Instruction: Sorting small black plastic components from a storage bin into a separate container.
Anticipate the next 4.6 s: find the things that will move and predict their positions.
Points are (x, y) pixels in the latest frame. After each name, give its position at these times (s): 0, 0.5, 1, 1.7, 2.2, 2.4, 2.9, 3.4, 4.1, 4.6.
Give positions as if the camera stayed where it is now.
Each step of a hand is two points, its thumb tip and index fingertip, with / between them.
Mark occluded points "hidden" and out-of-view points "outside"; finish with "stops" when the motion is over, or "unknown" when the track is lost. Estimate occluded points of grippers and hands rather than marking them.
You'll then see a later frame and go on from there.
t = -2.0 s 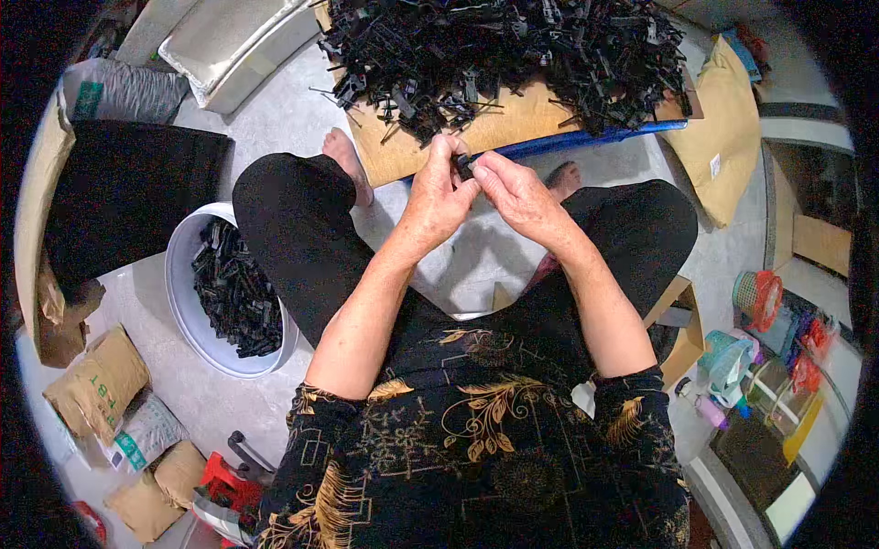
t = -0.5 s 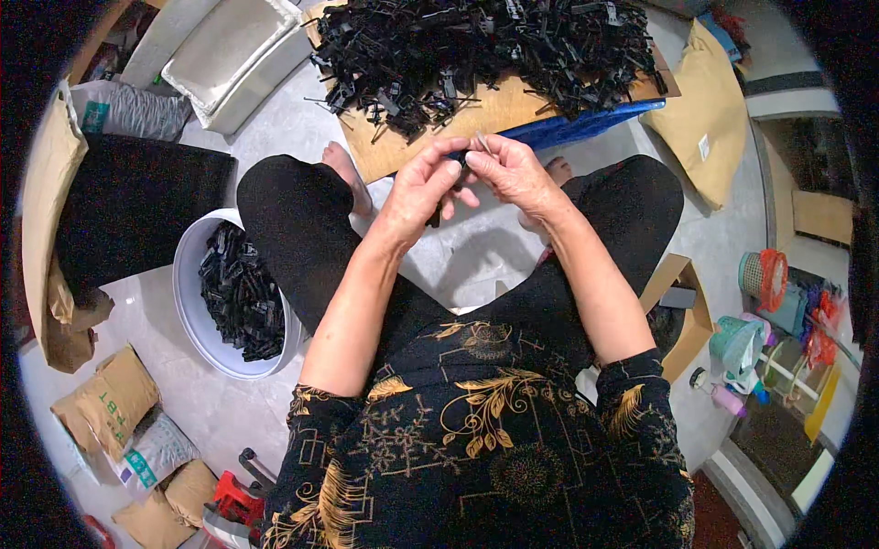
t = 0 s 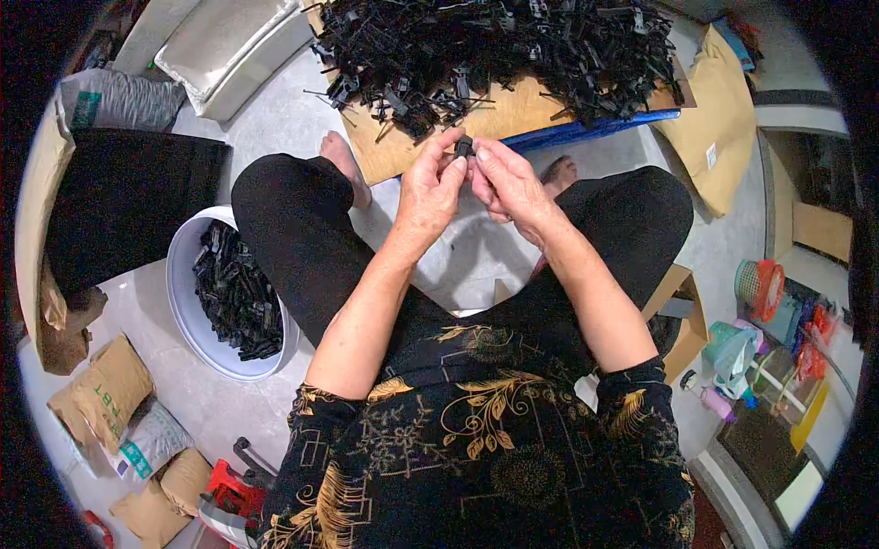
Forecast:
small metal trimming blade: (476, 138) (457, 131) (439, 123) (497, 88) (481, 142) (480, 151) hidden hidden hidden hidden
small black plastic component: (463, 147) (466, 147) (424, 131) hidden hidden hidden hidden hidden hidden hidden
small black plastic component: hidden hidden hidden hidden (456, 120) (450, 134) (462, 147) (459, 152) (459, 154) (460, 160)
left hand: (462, 163)/(462, 136) (465, 159)/(466, 134) (422, 144)/(423, 115) (319, 184)/(294, 146) (460, 140)/(447, 110) (456, 144)/(444, 117) (470, 163)/(466, 133) (461, 161)/(464, 135) (465, 169)/(461, 142) (460, 173)/(459, 152)
right hand: (482, 150)/(465, 155) (475, 151)/(460, 151) (449, 134)/(443, 133) (486, 90)/(492, 88) (474, 153)/(475, 156) (474, 162)/(471, 158) (471, 153)/(460, 147) (466, 148)/(454, 144) (470, 162)/(455, 153) (465, 166)/(453, 157)

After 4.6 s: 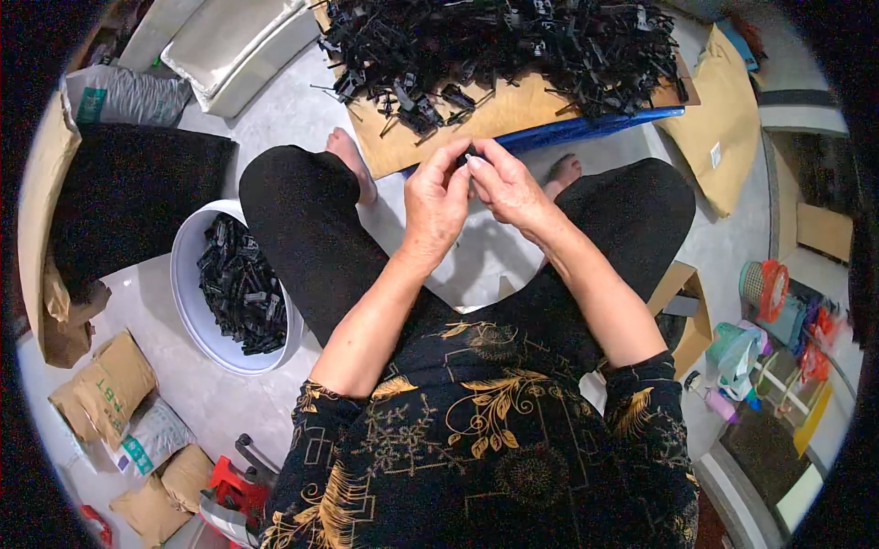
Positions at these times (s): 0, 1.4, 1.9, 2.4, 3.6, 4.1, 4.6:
small metal trimming blade: hidden (503, 150) hidden hidden hidden (481, 88) (508, 86)
small black plastic component: (467, 155) (481, 173) (468, 168) (462, 166) (386, 150) hidden hidden
left hand: (466, 168)/(466, 147) (480, 183)/(484, 151) (481, 183)/(477, 157) (473, 179)/(469, 160) (411, 167)/(389, 153) (222, 241)/(196, 227) (473, 124)/(452, 105)
right hand: (472, 161)/(460, 152) (489, 165)/(487, 170) (486, 168)/(482, 184) (479, 171)/(478, 181) (482, 140)/(483, 126) (493, 103)/(491, 93) (501, 96)/(505, 107)

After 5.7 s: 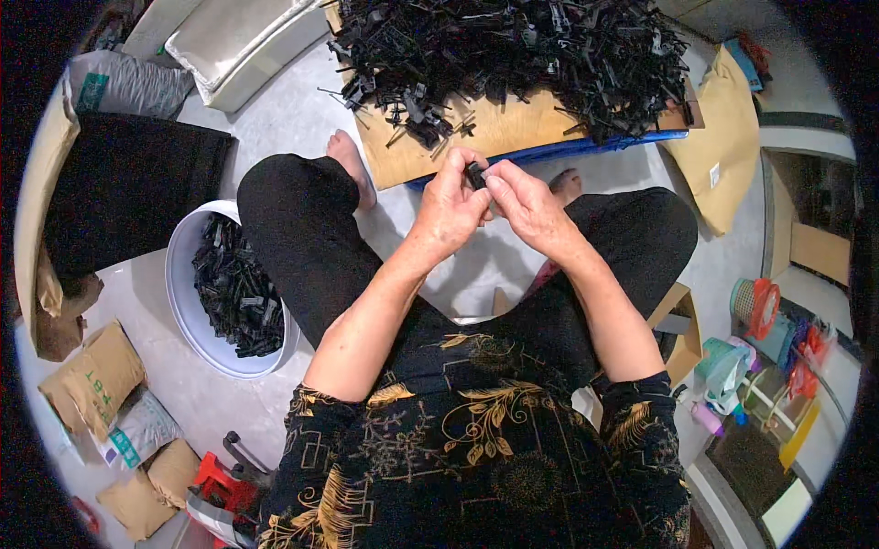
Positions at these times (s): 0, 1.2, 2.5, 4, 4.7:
small black plastic component: (475, 176) (451, 155) (480, 166) (452, 181) (473, 199)
left hand: (492, 192)/(483, 169) (456, 156)/(453, 130) (481, 182)/(482, 153) (456, 175)/(456, 155) (478, 183)/(478, 174)
right hand: (491, 179)/(487, 186) (489, 163)/(479, 164) (497, 167)/(479, 168) (584, 131)/(595, 123) (563, 106)/(575, 104)

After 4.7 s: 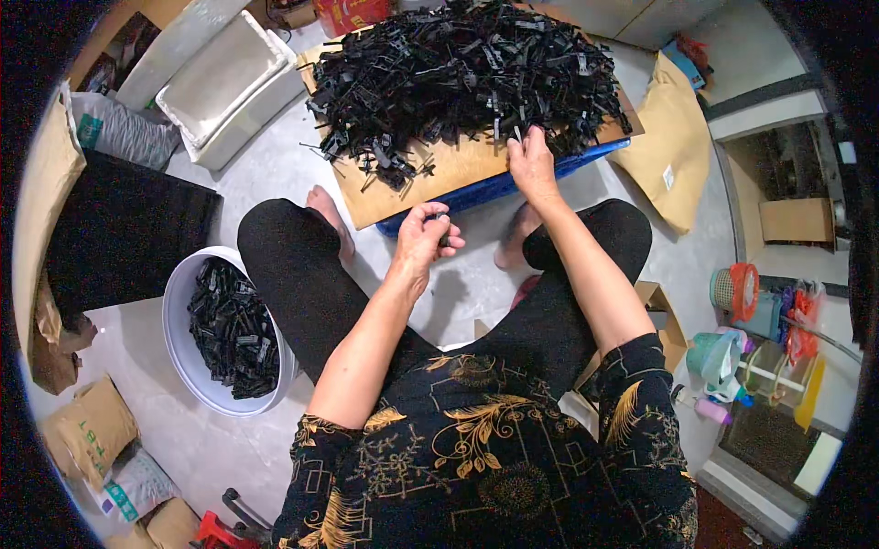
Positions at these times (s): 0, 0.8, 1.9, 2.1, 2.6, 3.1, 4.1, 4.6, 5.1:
small metal trimming blade: hidden (506, 121) (475, 225) (478, 218) (484, 205) (473, 205) (478, 197) stops
small black plastic component: (442, 231) (431, 236) (437, 276) (438, 270) hidden hidden hidden (427, 251) (439, 261)
small black plastic component: hidden (494, 116) (473, 249) (474, 230) (469, 219) (465, 205) (440, 191) (437, 208) (458, 221)
left hand: (445, 216)/(445, 209) (428, 209)/(437, 209) (466, 229)/(488, 231) (470, 228)/(483, 211) (476, 228)/(476, 199) (475, 220)/(471, 195) (452, 197)/(438, 176) (435, 203)/(437, 186) (457, 214)/(462, 199)
right hand: (514, 139)/(525, 136) (500, 127)/(497, 136) (494, 244)/(471, 230) (484, 233)/(461, 216) (488, 217)/(483, 200) (480, 206)/(477, 219) (458, 195)/(457, 196) (465, 204)/(463, 206) (466, 205)/(459, 214)

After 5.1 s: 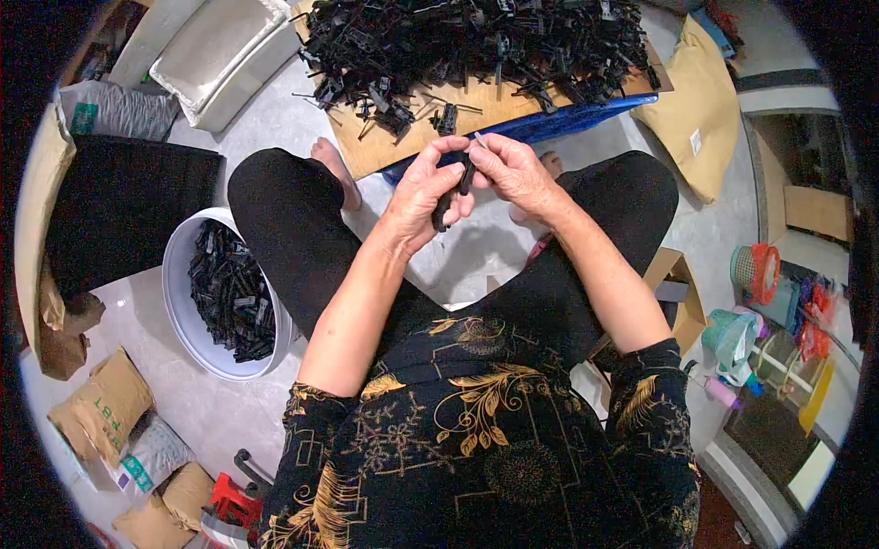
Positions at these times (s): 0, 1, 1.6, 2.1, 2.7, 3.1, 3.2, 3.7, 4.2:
small metal trimming blade: (481, 141) hidden hidden hidden (480, 118) (469, 158) (464, 156) (456, 160) (447, 163)
small black plastic component: (463, 170) (457, 142) (452, 145) hidden hidden hidden hidden hidden hidden
small black plastic component: (446, 118) (446, 118) (446, 118) (446, 118) (453, 112) (453, 165) (451, 164) (439, 164) (441, 169)
left hand: (461, 162)/(467, 146) (456, 155)/(455, 136) (451, 151)/(451, 130) (180, 243)/(167, 223) (409, 198)/(380, 136) (451, 185)/(448, 138) (449, 181)/(439, 136) (454, 178)/(446, 149) (457, 180)/(449, 160)
right hand: (471, 152)/(464, 163) (465, 145)/(452, 145) (455, 141)/(448, 146) (472, 114)/(481, 100) (469, 132)/(481, 143) (463, 168)/(475, 184) (465, 161)/(471, 183) (456, 164)/(452, 175) (454, 169)/(454, 176)

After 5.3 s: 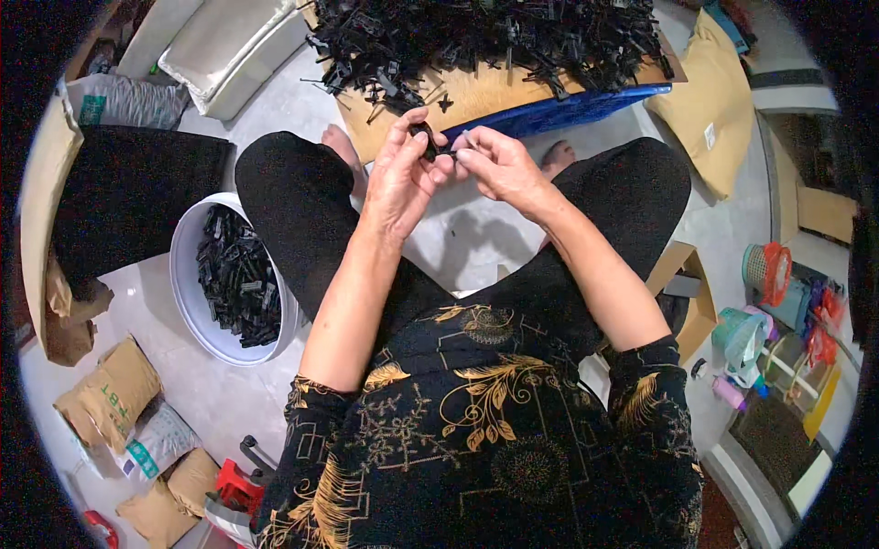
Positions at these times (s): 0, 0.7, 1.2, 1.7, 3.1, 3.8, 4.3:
small metal trimming blade: (461, 140) (488, 138) hidden hidden (525, 43) (472, 142) (467, 150)
small black plastic component: (427, 141) (465, 154) (458, 141) (457, 143) (440, 172) (430, 185) hidden
small black plastic component: hidden hidden hidden hidden hidden (434, 131) (453, 145)
left hand: (425, 135)/(426, 116) (467, 163)/(477, 141) (459, 154)/(460, 130) (458, 151)/(460, 127) (433, 137)/(443, 148) (435, 131)/(439, 112) (472, 157)/(461, 133)
right hand: (462, 149)/(458, 153) (471, 156)/(466, 153) (474, 141)/(460, 140) (466, 144)/(454, 138) (523, 53)/(532, 65) (468, 152)/(460, 153) (477, 148)/(473, 154)

